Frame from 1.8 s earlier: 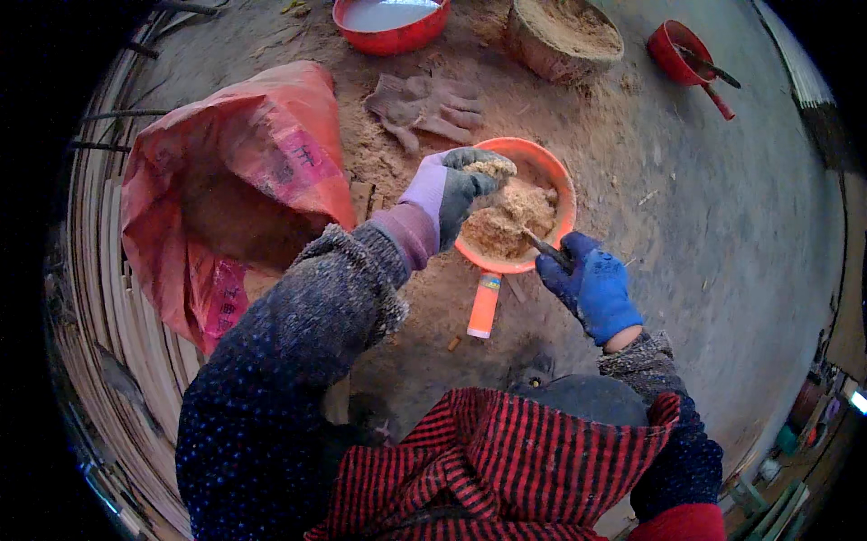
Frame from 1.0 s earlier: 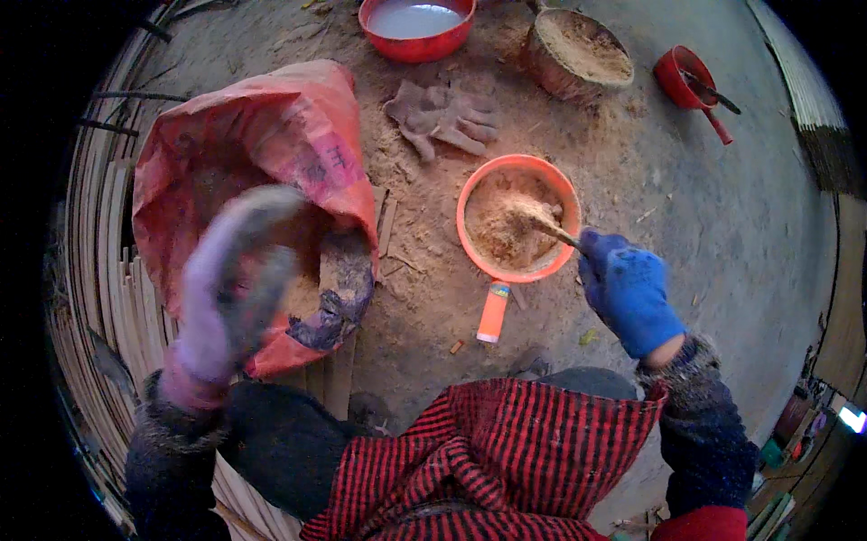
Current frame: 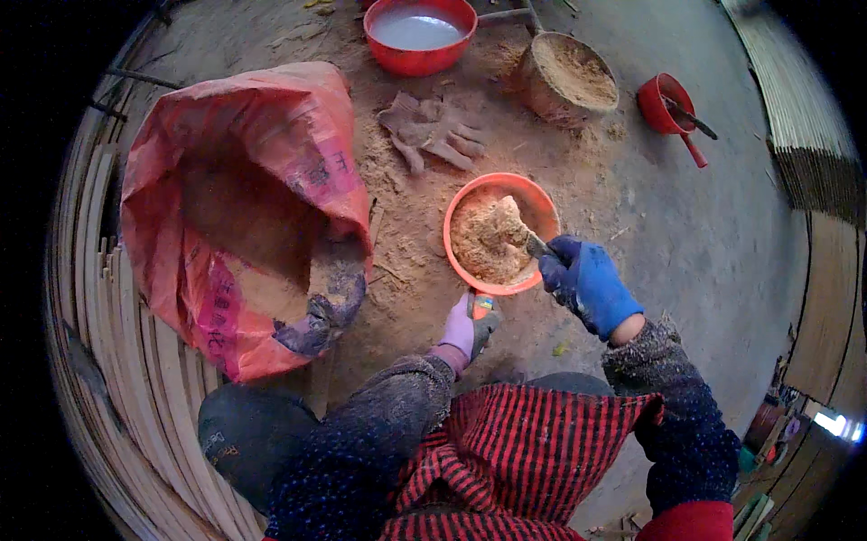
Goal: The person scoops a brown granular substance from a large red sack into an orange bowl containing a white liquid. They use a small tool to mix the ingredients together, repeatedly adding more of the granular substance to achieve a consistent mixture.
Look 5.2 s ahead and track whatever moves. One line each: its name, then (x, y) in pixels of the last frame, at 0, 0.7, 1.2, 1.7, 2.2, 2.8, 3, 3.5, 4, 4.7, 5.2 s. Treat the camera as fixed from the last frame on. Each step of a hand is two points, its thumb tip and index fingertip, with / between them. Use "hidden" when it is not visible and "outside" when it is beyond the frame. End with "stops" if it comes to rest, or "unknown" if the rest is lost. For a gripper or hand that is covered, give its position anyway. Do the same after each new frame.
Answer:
small metal putty knife: (534, 243) (529, 215) (535, 235) (545, 221) (544, 217) (541, 259) (516, 244) (514, 232) (491, 275) (509, 260) (506, 249)
right hand: (547, 261)/(550, 264) (565, 231)/(563, 224) (574, 256)/(574, 251) (568, 240)/(568, 236) (566, 235)/(568, 234) (553, 267)/(550, 285) (524, 262)/(528, 267) (520, 237)/(533, 255) (510, 296)/(516, 289) (538, 267)/(536, 260) (535, 256)/(532, 249)

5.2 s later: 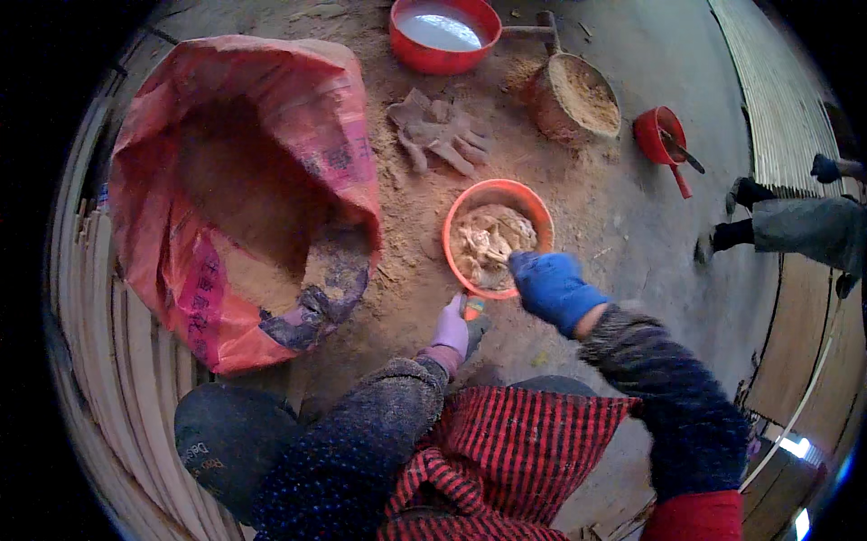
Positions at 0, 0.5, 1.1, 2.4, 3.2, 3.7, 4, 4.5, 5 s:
small metal putty knife: (505, 257) (531, 246) (549, 227) (532, 245) (505, 261) (516, 240) (545, 221) (517, 209) (544, 242)
right hand: (533, 267)/(531, 260) (552, 259)/(552, 257) (563, 246)/(565, 243) (554, 264)/(558, 272) (506, 292)/(508, 291) (526, 258)/(530, 257) (567, 240)/(565, 232) (540, 218)/(540, 209) (552, 260)/(558, 260)

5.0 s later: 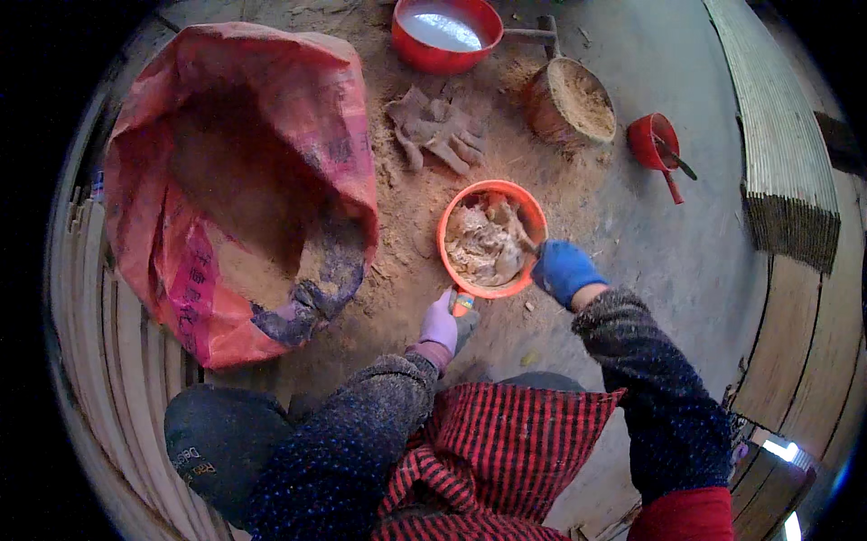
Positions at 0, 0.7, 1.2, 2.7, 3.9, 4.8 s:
small metal putty knife: (527, 243) (536, 239) (532, 228) (505, 258) (491, 245) (528, 238)
right hand: (534, 261)/(541, 261) (550, 248)/(556, 250) (552, 247)/(556, 245) (515, 264)/(503, 273) (490, 263)/(493, 267) (559, 273)/(557, 266)

